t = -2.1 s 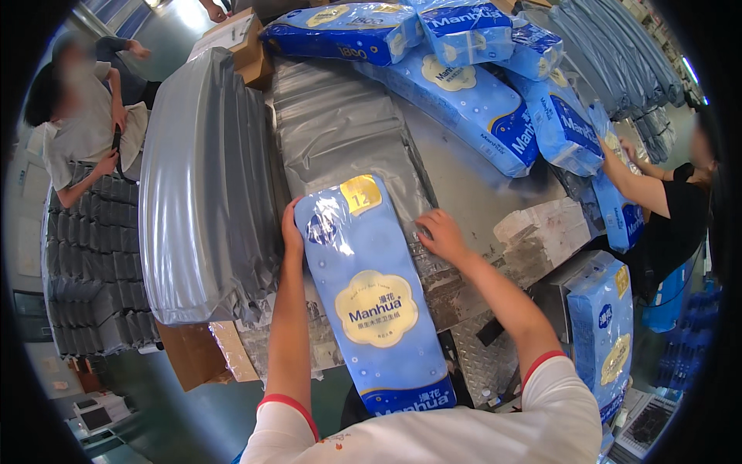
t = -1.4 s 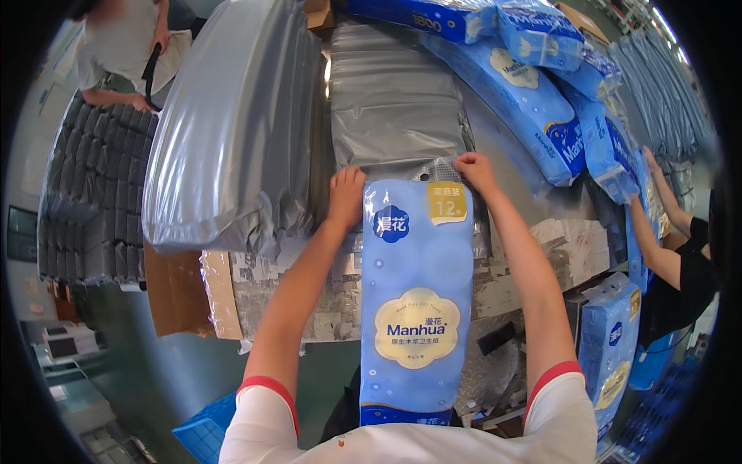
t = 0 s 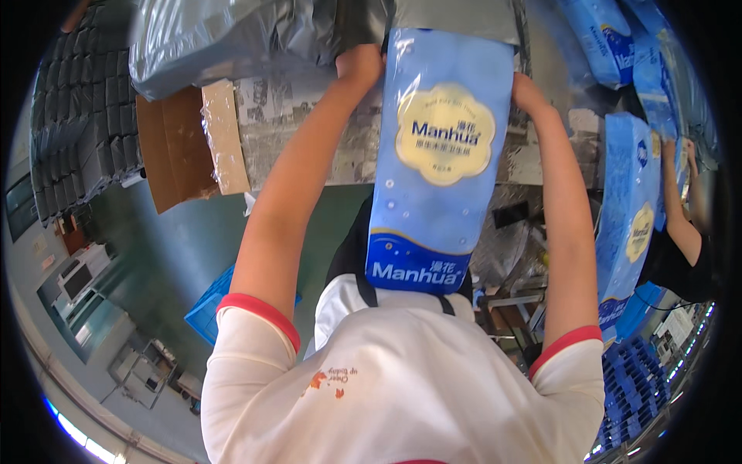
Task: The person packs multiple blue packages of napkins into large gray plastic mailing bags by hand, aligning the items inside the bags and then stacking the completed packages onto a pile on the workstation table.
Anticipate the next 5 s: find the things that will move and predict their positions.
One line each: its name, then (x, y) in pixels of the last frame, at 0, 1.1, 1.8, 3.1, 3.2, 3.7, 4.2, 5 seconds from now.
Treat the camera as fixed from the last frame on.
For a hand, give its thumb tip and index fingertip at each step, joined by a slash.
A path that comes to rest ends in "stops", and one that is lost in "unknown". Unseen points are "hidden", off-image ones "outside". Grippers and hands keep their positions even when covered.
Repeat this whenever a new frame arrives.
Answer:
blue Manhua napkin package: (628, 220) (628, 220) (628, 220) (628, 220) (628, 220) (628, 220) (628, 220) (625, 185)
gray plastic mailing bag: (452, 17) (424, 34) (427, 36) (425, 11) (432, 13) (430, 8) outside outside
left hand: (385, 57)/(378, 62) (348, 188)/(350, 203) (433, 177)/(432, 166) (350, 156)/(375, 144) (342, 156)/(360, 143) (364, 90)/(368, 85) (305, 158)/(283, 71) (266, 121)/(276, 113)
right hand: (494, 84)/(498, 85) (472, 184)/(471, 195) (457, 196)/(459, 191) (476, 163)/(462, 152) (482, 159)/(479, 152) (478, 86)/(478, 79) (560, 131)/(520, 70) (650, 164)/(649, 170)

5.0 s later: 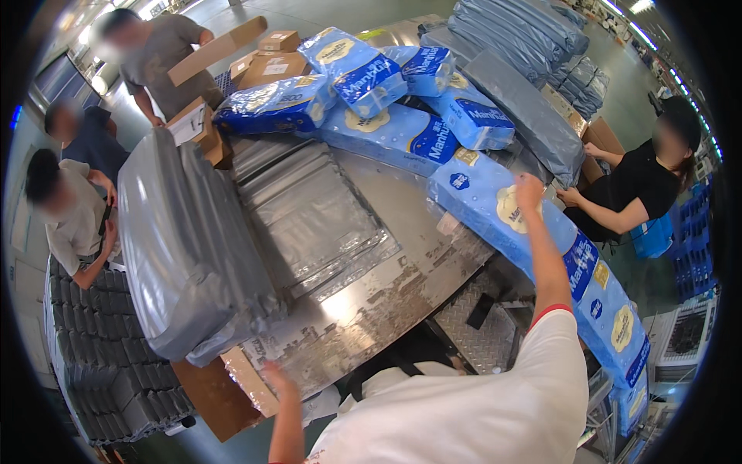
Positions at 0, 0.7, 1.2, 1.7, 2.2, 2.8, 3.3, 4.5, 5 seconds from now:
blue Manhua napkin package: (514, 215) (508, 236) (358, 282) (353, 327) (350, 326) (350, 326) (383, 389) hidden hidden
gray plastic mailing bag: (319, 220) (319, 220) (319, 220) (306, 211) (306, 217) (313, 222) (345, 295) (314, 263) (310, 253)
left hand: (271, 357)/(274, 350) (485, 244)/(478, 242) (315, 278)/(339, 269) (295, 293)/(285, 280) (289, 268)/(283, 264) (303, 299)/(302, 301) (362, 389)/(357, 389) (293, 362)/(297, 349) (311, 348)/(311, 345)
right hand: (516, 179)/(522, 180) (533, 219)/(526, 211) (391, 255)/(393, 247) (359, 236)/(356, 230) (364, 233)/(362, 227) (379, 267)/(382, 266) (430, 353)/(433, 347) (401, 326)/(383, 332) (404, 300)/(401, 300)

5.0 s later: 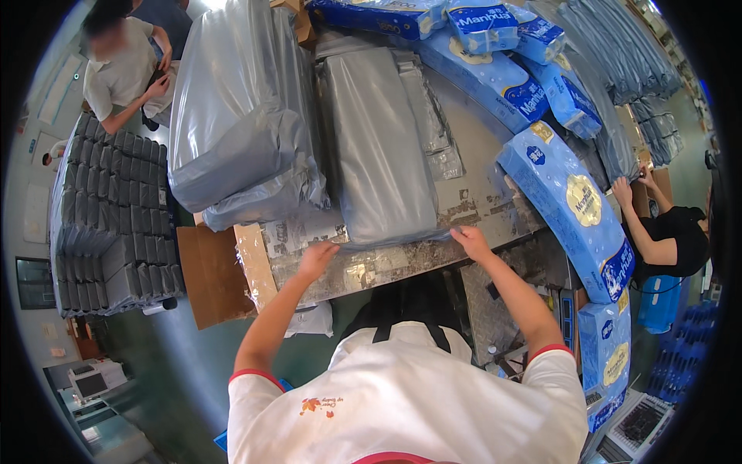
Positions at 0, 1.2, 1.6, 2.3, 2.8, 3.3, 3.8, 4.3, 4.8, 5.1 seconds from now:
blue Manhua napkin package: (572, 209) (572, 209) (572, 209) (556, 201) (411, 194) (400, 218) (406, 222) (406, 222) (418, 309) hidden
gray plastic mailing bag: (380, 148) (223, 63) (203, 76) (204, 101) stops
gray plastic mailing bag: hidden hidden (384, 115) (384, 115) (384, 115) (375, 97) (380, 96) (382, 111) (401, 202) (399, 165)
left hand: (340, 250)/(340, 247) (156, 175)/(166, 141) (183, 211)/(183, 199) (536, 203)/(533, 203) (368, 175)/(380, 183) (342, 155)/(342, 146) (348, 144)/(346, 141) (346, 164)/(343, 163) (368, 310)/(367, 309) (377, 289)/(372, 289)
right hand: (452, 233)/(448, 232) (320, 93)/(316, 71) (464, 145)/(460, 132) (573, 194)/(586, 195) (438, 206)/(455, 203) (423, 137)/(422, 132) (439, 139)/(441, 138) (433, 156)/(437, 156) (459, 295)/(461, 291) (445, 271)/(449, 267)

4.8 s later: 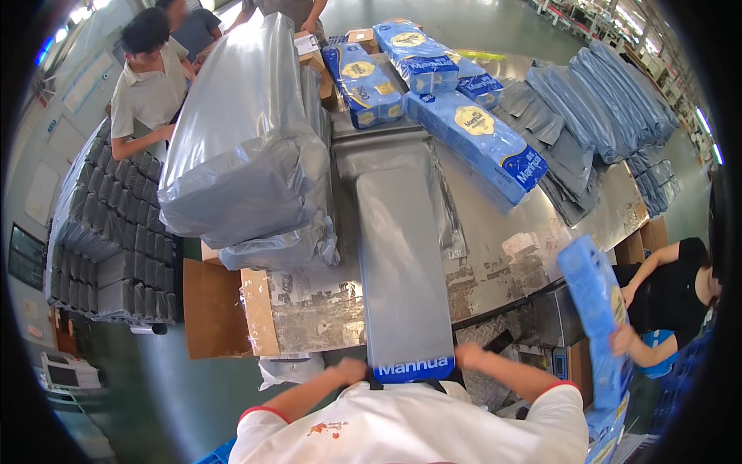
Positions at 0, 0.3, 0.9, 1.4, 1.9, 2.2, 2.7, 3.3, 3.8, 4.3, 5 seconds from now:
gray plastic mailing bag: (402, 267) (403, 232) (395, 231) (396, 232) (396, 233) (398, 233) (395, 234) (393, 217) (398, 209) (387, 156) (204, 128)
left hand: (362, 366)/(361, 366) (373, 347)/(368, 347) (428, 339)/(430, 329) (373, 354)/(372, 351) (440, 338)/(440, 332) (343, 342)/(343, 342) (319, 324)/(327, 310) (346, 295)/(347, 297) (371, 265)/(364, 252) (324, 371)/(278, 270) (205, 256)/(204, 245)
right hand: (452, 356)/(455, 352) (440, 333)/(444, 330) (443, 338)/(443, 338) (450, 336)/(448, 341) (448, 335)/(444, 337) (453, 336)/(448, 340) (455, 317)/(438, 311) (446, 285)/(442, 290) (446, 254)/(431, 259) (510, 262)/(480, 225) (450, 236)/(457, 215)

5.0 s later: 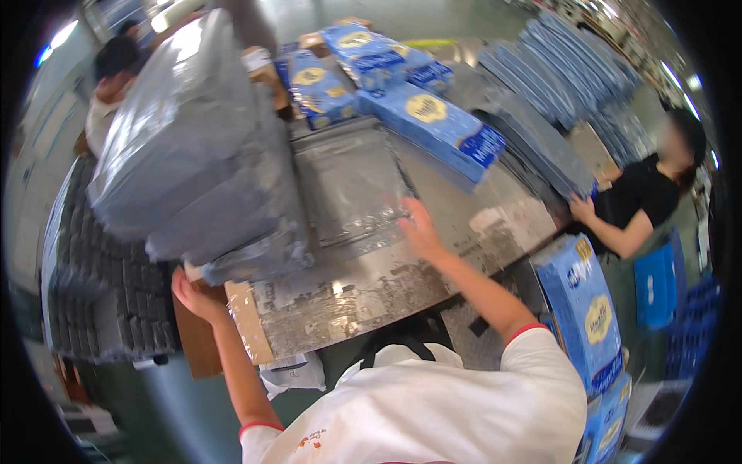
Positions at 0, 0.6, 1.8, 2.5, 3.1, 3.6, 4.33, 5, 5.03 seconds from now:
blue Manhua napkin package: (586, 313) (579, 292) (380, 279) (376, 273) (376, 273) (388, 325) hidden hidden hidden
gray plastic mailing bag: (351, 186) (351, 186) (351, 186) (348, 183) (358, 198) (365, 230) (361, 225) stops
left hand: (186, 280)/(183, 270) (499, 311)/(492, 305) (340, 287)/(346, 289) (319, 223)/(315, 219) (335, 270)/(334, 272) (357, 339)/(353, 340) (312, 379)/(314, 382) (337, 329)/(351, 318) (337, 328)/(350, 317)
right hand: (405, 223)/(408, 201) (603, 274)/(603, 288) (420, 268)/(425, 262) (398, 196)/(399, 193) (414, 249)/(418, 248) (427, 317)/(430, 313) (430, 330)/(430, 319) (423, 309)/(407, 309) (424, 309)/(409, 307)

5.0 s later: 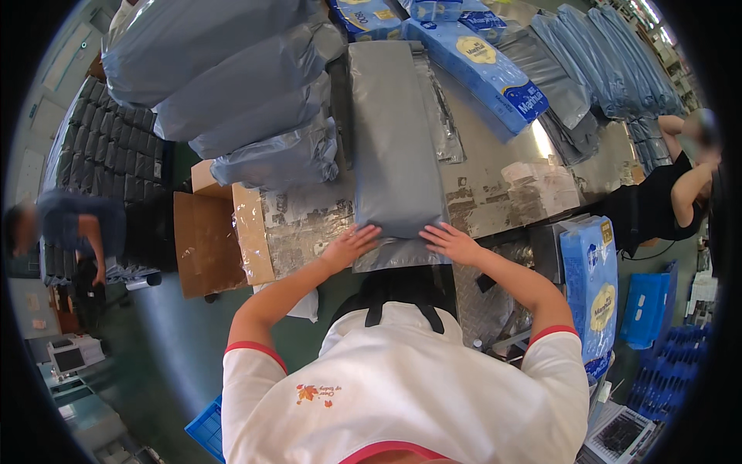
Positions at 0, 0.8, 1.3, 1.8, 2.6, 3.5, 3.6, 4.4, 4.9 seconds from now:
blue Manhua napkin package: (477, 66) (477, 66) (477, 66) (477, 66) (476, 68) (468, 189) (467, 194) (397, 220) (405, 233)
gray plastic mailing bag: (395, 145) (385, 134) (444, 67) outside (82, 59) stops
gray plastic mailing bag: hidden hidden hidden (396, 105) (396, 105) (396, 105) (396, 105) (385, 98) (382, 97)
left hand: (352, 251)/(368, 241) (357, 179)/(361, 176) (375, 254)/(344, 156) unknown
right hand: (446, 248)/(431, 243) (432, 173)/(421, 174) (526, 229)/(507, 178) unknown

